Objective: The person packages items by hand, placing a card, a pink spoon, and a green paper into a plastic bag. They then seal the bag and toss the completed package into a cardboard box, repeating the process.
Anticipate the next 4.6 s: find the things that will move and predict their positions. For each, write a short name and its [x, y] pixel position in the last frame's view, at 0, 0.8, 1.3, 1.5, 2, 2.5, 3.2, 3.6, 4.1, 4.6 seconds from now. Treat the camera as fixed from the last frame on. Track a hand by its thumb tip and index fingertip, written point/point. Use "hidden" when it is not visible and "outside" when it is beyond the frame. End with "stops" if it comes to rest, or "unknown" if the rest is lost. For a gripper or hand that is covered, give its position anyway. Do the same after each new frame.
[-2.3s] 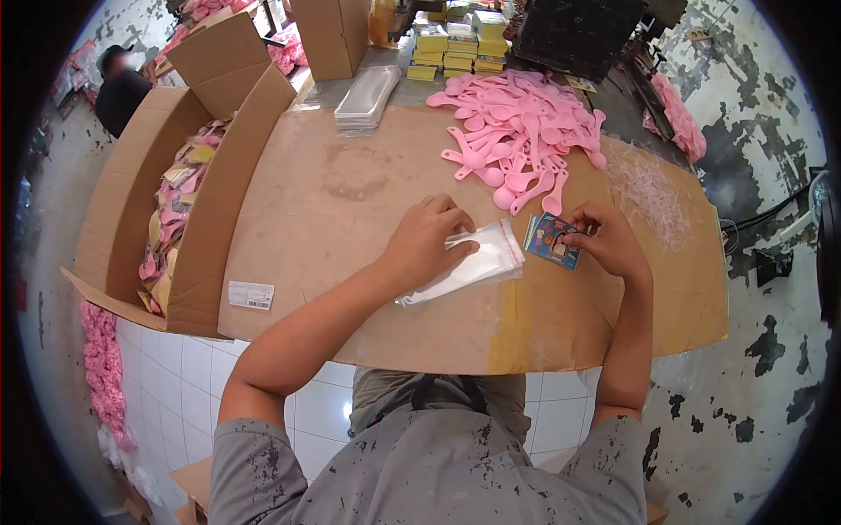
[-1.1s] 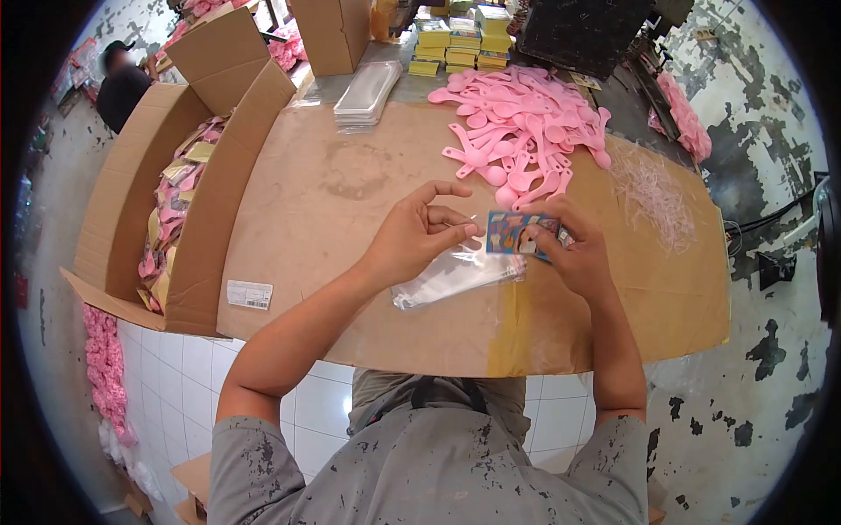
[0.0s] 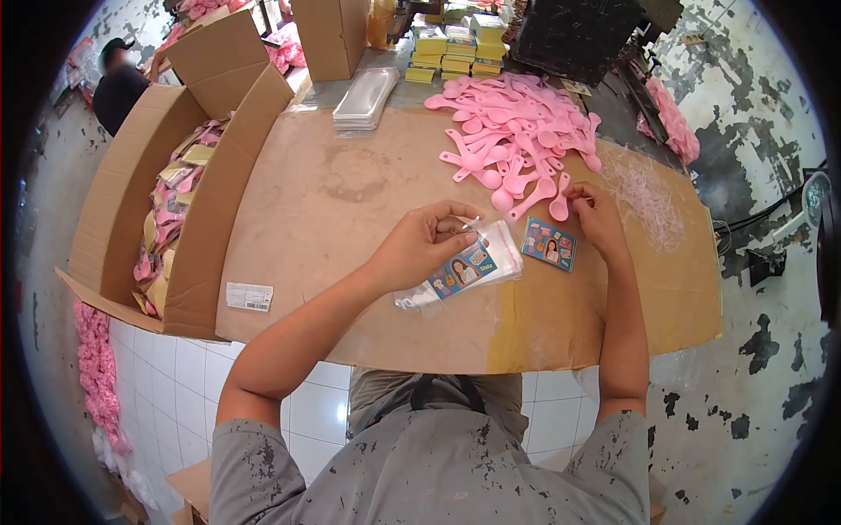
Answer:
clear plastic bag: [449, 272] [458, 275] [457, 274] [459, 279] [475, 235] [470, 282] [476, 275] [477, 266] [481, 258] [483, 254]
blue picture card with green back: [461, 270] [468, 272] [461, 276] [460, 287] [464, 290] [468, 294] [474, 285] [475, 273] [480, 268] [483, 258]
pink plastic spoon: [561, 198] [524, 199] [459, 279] [459, 288] [490, 240] hidden hidden hidden hidden hidden
left hand: [472, 238]/[479, 220] [483, 239]/[492, 221] [479, 234]/[490, 225] [484, 245]/[499, 230] [467, 260]/[494, 218] [473, 246]/[485, 207] [477, 244]/[489, 205] [475, 231]/[485, 203] [474, 231]/[483, 224] [468, 220]/[476, 214]
right hand: [572, 202]/[570, 197] [529, 193]/[543, 144] [520, 218]/[508, 191] [513, 225]/[495, 208] [507, 215]/[512, 193] [496, 219]/[493, 202] [655, 192]/[653, 177] [642, 193]/[636, 166] [614, 193]/[615, 174] [503, 226]/[498, 216]

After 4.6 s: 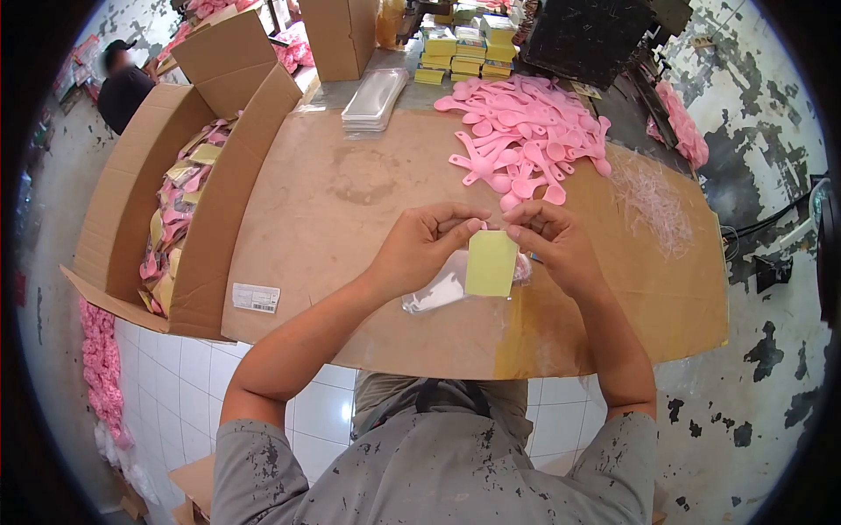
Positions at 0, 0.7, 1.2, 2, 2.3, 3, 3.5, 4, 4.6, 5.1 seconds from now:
clear plastic bag: [491, 260] [496, 263] [495, 262] [238, 86] hidden hidden hidden hidden hidden hidden
blue picture card with green back: [491, 264] [494, 266] [495, 265] [236, 90] hidden hidden hidden hidden hidden hidden
blue picture card with green back: [549, 257] [549, 257] [549, 257] [549, 257] [565, 251] [525, 280] [548, 218] [518, 247] [470, 273] [471, 284]
pink plastic spoon: [541, 206] [541, 206] [541, 206] [541, 206] [541, 206] [541, 206] hidden hidden [539, 211] [529, 219]
left hand: [477, 226]/[486, 219] [475, 228]/[487, 224] [477, 230]/[488, 221] [290, 124]/[315, 96] [481, 246]/[478, 225] [473, 239]/[471, 231] [474, 226]/[472, 201] [488, 255]/[495, 218] [482, 243]/[489, 219] [489, 251]/[498, 231]
right hand: [512, 232]/[507, 221] [523, 237]/[514, 227] [520, 232]/[516, 207] [576, 232]/[576, 212] [575, 251]/[580, 236] [528, 266]/[522, 258] [555, 213]/[554, 197] [521, 232]/[520, 218] [549, 215]/[546, 203] [534, 209]/[553, 156]

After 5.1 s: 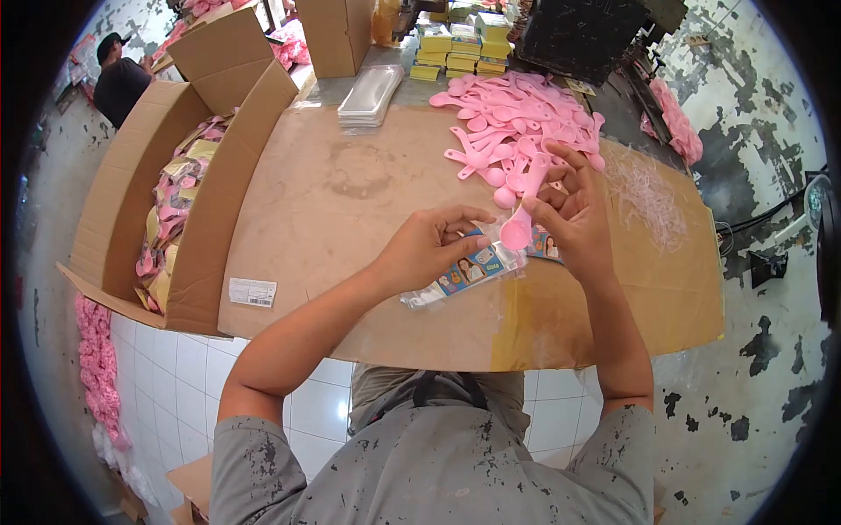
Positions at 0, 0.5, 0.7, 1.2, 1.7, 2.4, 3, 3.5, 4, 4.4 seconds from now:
clear plastic bag: [460, 272] [471, 264] [466, 270] [496, 251] [471, 276] [471, 265] [477, 251] stops
blue picture card with green back: [469, 269] [475, 266] [464, 277] [498, 263] [466, 287] [466, 274] [475, 257] [480, 257] [480, 248] [485, 252]
pink plastic spoon: [524, 210] [466, 268] [461, 277] [495, 243] hidden hidden hidden hidden hidden hidden
left hand: [485, 242]/[494, 223] [483, 227]/[494, 221] [486, 235]/[499, 223] [477, 270]/[501, 222] [479, 240]/[487, 199] [481, 235]/[490, 201] [475, 220]/[482, 211] [477, 224]/[482, 209] [469, 214]/[478, 207] [468, 219]/[480, 208]
right hand: [529, 200]/[547, 148] [514, 222]/[512, 192] [515, 219]/[506, 201] [516, 230]/[521, 221] [504, 208]/[502, 189] [679, 188]/[673, 178] [659, 188]/[653, 162] [659, 190]/[662, 174] [499, 225]/[492, 212] [514, 220]/[507, 211]

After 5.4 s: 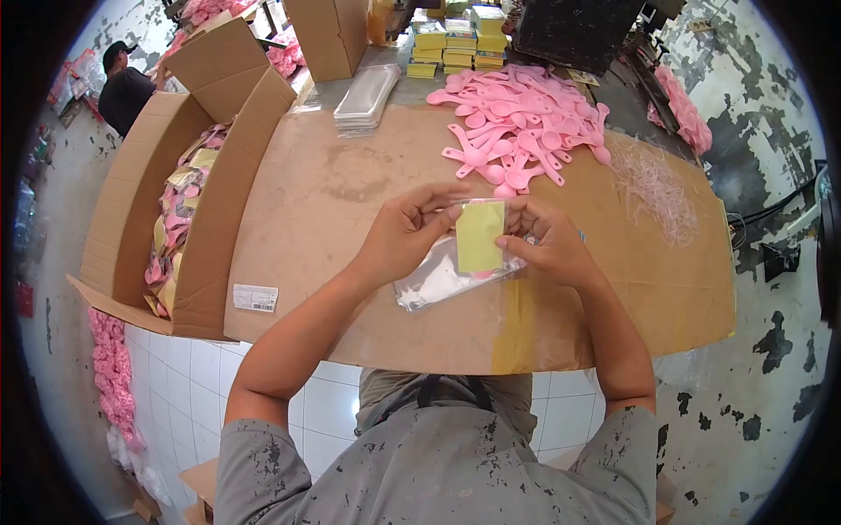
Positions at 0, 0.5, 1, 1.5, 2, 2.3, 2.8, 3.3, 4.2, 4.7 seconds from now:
clear plastic bag: [481, 238] [199, 95] hidden hidden hidden hidden hidden hidden hidden hidden
blue picture card with green back: [481, 238] [198, 101] hidden hidden hidden hidden hidden hidden hidden hidden
blue picture card with green back: [552, 241] [552, 241] [557, 233] [515, 263] [531, 195] [528, 204] [495, 227] [459, 261] [452, 270] [456, 282]
pink plastic spoon: hidden hidden hidden hidden hidden hidden hidden [554, 165] [515, 226] [481, 254]
left hand: [462, 213]/[470, 195] [268, 132]/[294, 101] [468, 237]/[464, 226] [453, 205]/[453, 196] [468, 223]/[464, 189] [470, 227]/[464, 190] [479, 245]/[480, 204] [476, 241]/[482, 207] [476, 237]/[485, 219] [480, 246]/[492, 232]
right hand: [499, 243]/[493, 211] [571, 214]/[570, 193] [578, 233]/[576, 219] [525, 257]/[517, 247] [548, 195]/[547, 174] [546, 198]/[543, 178] [517, 214]/[518, 192] [550, 166]/[556, 157] [540, 214]/[527, 207] [496, 218]/[469, 178]

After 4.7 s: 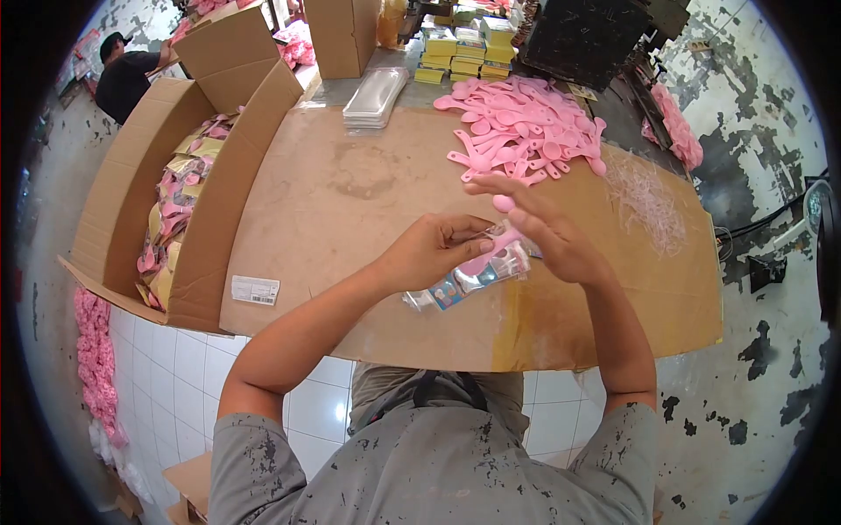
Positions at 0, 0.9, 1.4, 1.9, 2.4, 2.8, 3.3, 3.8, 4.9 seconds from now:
clear plastic bag: [467, 272] [498, 235] [477, 273] [476, 281] [473, 288] [479, 265] [485, 251] [488, 250] [492, 253]
blue picture card with green back: [465, 278] [471, 282] [475, 284] [474, 291] [470, 294] [477, 271] [485, 256] [488, 251] [492, 253]
pink plastic spoon: [488, 253] [495, 238] [473, 277] [451, 312] [447, 317] [458, 308] [471, 296] [484, 285] [487, 288]
left hand: [488, 245]/[498, 233] [489, 253]/[507, 208] [478, 253]/[489, 199] [482, 258]/[499, 208] [481, 263]/[498, 211] [481, 233]/[494, 196] [482, 221]/[490, 199] [476, 221]/[486, 211] [476, 224]/[490, 214]
right hand: [510, 217]/[483, 180] [523, 217]/[523, 202] [504, 212]/[502, 193] [528, 225]/[530, 210] [515, 213]/[517, 203] [665, 202]/[670, 187] [507, 238]/[499, 215] [516, 224]/[513, 213] [518, 229]/[512, 208]

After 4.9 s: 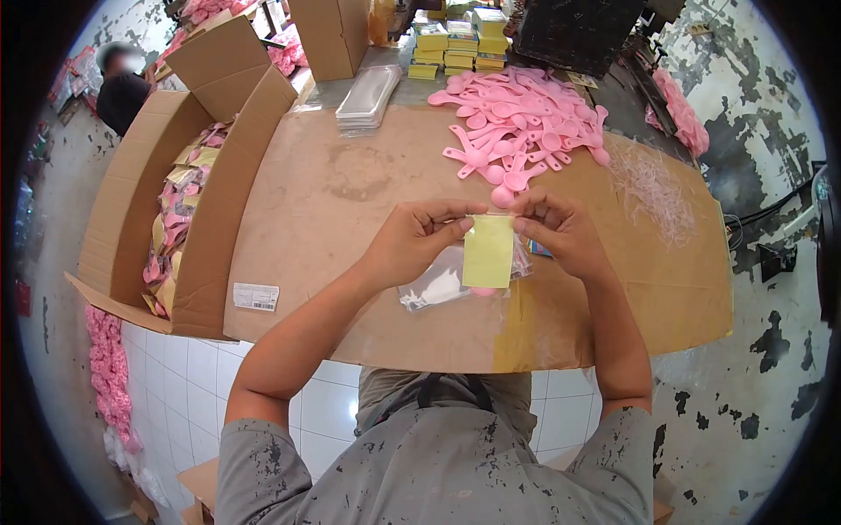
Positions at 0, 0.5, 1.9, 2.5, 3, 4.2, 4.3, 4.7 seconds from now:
clear plastic bag: [488, 252] [482, 223] hidden hidden hidden hidden hidden hidden
blue picture card with green back: [488, 252] [482, 225] hidden hidden hidden hidden hidden hidden
clear plastic bag: hidden [461, 279] [451, 261] [445, 278] [453, 271] [454, 266] stops
blue picture card with green back: hidden hidden [516, 261] [525, 229] [506, 259] [476, 243] [456, 264] [456, 257]
left hand: [470, 223]/[484, 212] [472, 224]/[481, 202] [460, 216]/[459, 213] [476, 237]/[477, 201] [484, 252]/[485, 197] [473, 255]/[481, 224] [476, 254]/[484, 231] [475, 240]/[483, 218]
right hand: [515, 226]/[508, 204] [512, 237]/[501, 208] [519, 260]/[517, 245] [532, 224]/[533, 201] [510, 252]/[501, 231] [508, 238]/[508, 229] [500, 251]/[496, 242] [538, 186]/[531, 169]

